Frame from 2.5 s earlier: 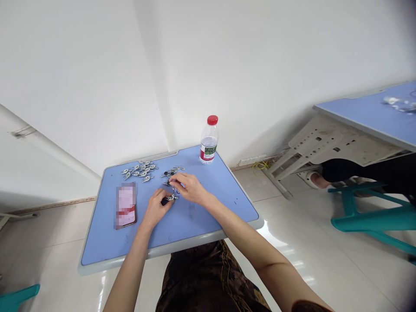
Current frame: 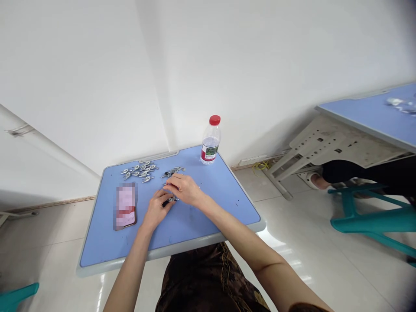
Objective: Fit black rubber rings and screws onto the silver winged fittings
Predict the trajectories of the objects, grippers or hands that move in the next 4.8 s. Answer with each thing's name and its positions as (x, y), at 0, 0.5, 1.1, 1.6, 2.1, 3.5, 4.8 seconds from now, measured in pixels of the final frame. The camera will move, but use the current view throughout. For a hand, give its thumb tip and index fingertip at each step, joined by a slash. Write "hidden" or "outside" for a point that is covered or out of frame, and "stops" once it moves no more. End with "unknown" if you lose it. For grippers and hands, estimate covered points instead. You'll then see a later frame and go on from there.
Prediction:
right hand: (166, 185)/(168, 188) (167, 187)/(166, 188) (166, 185)/(170, 187) (164, 181)/(174, 187) (168, 187)/(170, 187) (174, 191)/(173, 191) (170, 192)/(171, 190)

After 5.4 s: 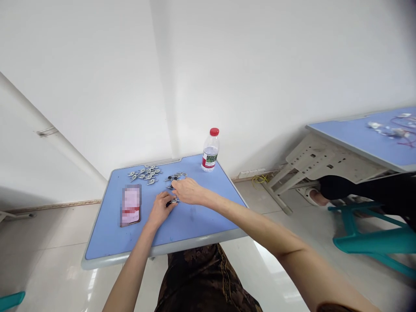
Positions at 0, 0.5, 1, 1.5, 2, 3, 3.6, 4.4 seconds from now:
right hand: (175, 191)/(177, 190) (175, 193)/(176, 194) (175, 193)/(177, 194) (174, 194)/(176, 194) (168, 197)/(169, 198) (167, 196)/(169, 196) (168, 193)/(171, 195) (169, 192)/(170, 196)

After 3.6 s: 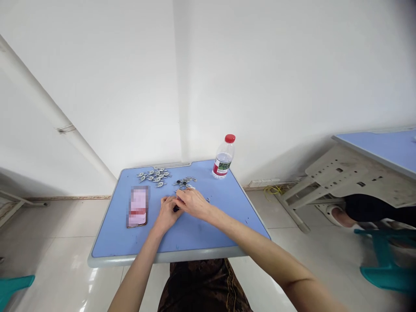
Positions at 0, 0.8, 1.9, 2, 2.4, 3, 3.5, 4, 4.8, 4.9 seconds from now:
right hand: (176, 199)/(178, 200) (177, 198)/(178, 202) (186, 191)/(187, 196) (185, 192)/(186, 196) (185, 195)/(185, 199) (183, 195)/(186, 201) (184, 194)/(187, 200) (180, 200)/(181, 205) stops

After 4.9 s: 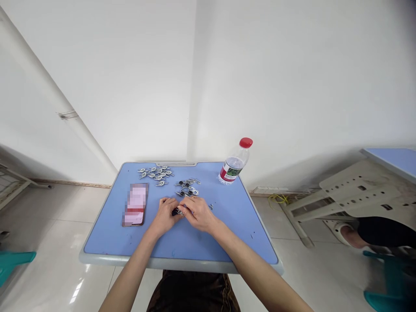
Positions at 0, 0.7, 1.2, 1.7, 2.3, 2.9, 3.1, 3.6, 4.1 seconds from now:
right hand: (180, 206)/(182, 212) (179, 201)/(181, 206) (181, 205)/(173, 204) (179, 204)/(177, 210) (189, 196)/(187, 199) (188, 197)/(187, 200) (188, 198)/(186, 201) (189, 199)/(187, 203) (190, 201)/(186, 207)

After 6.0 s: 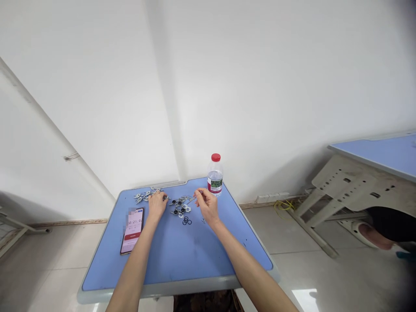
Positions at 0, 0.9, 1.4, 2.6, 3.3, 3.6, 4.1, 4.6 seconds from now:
thin metal screwdriver: (192, 199) (191, 200) (191, 201) (188, 204) (200, 212) hidden hidden hidden
silver winged fitting with black hub: (176, 211) (175, 212) (172, 215) (174, 240) (182, 238) stops
left hand: (166, 199)/(167, 197) (171, 217)/(174, 210) (175, 218)/(176, 215) (169, 242)/(178, 236) (179, 234)/(181, 227) (172, 211)/(174, 215) (170, 212)/(172, 215) (168, 211)/(171, 214)
right hand: (196, 192)/(195, 195) (195, 192)/(194, 195) (194, 194)/(193, 197) (191, 196)/(190, 199) (194, 193)/(196, 200) (196, 194)/(198, 199) (194, 207)/(191, 209) (196, 202)/(194, 201)

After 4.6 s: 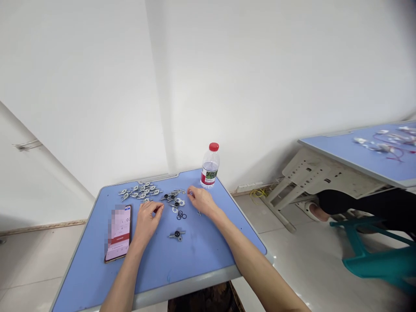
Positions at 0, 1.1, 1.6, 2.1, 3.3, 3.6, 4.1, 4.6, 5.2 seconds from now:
small silver cover plate: hidden (168, 210) (172, 209) (176, 232) stops
black rubber ring: hidden hidden hidden (181, 213) (181, 213) (181, 213) (182, 212) (176, 217) (178, 223)
left hand: (162, 206)/(164, 209) (168, 207)/(169, 212) (172, 212)/(171, 208) (174, 237)/(176, 231) (177, 235)/(178, 231) (173, 225)/(173, 223) (170, 217)/(170, 218) (176, 218)/(177, 222) (175, 223)/(176, 227)
right hand: (190, 194)/(187, 193) (173, 211)/(168, 212) (175, 214)/(176, 218) (183, 231)/(186, 235) (191, 203)/(190, 205) (185, 217)/(185, 214) (187, 213)/(186, 214) (182, 216)/(179, 220) (186, 227)/(184, 230)

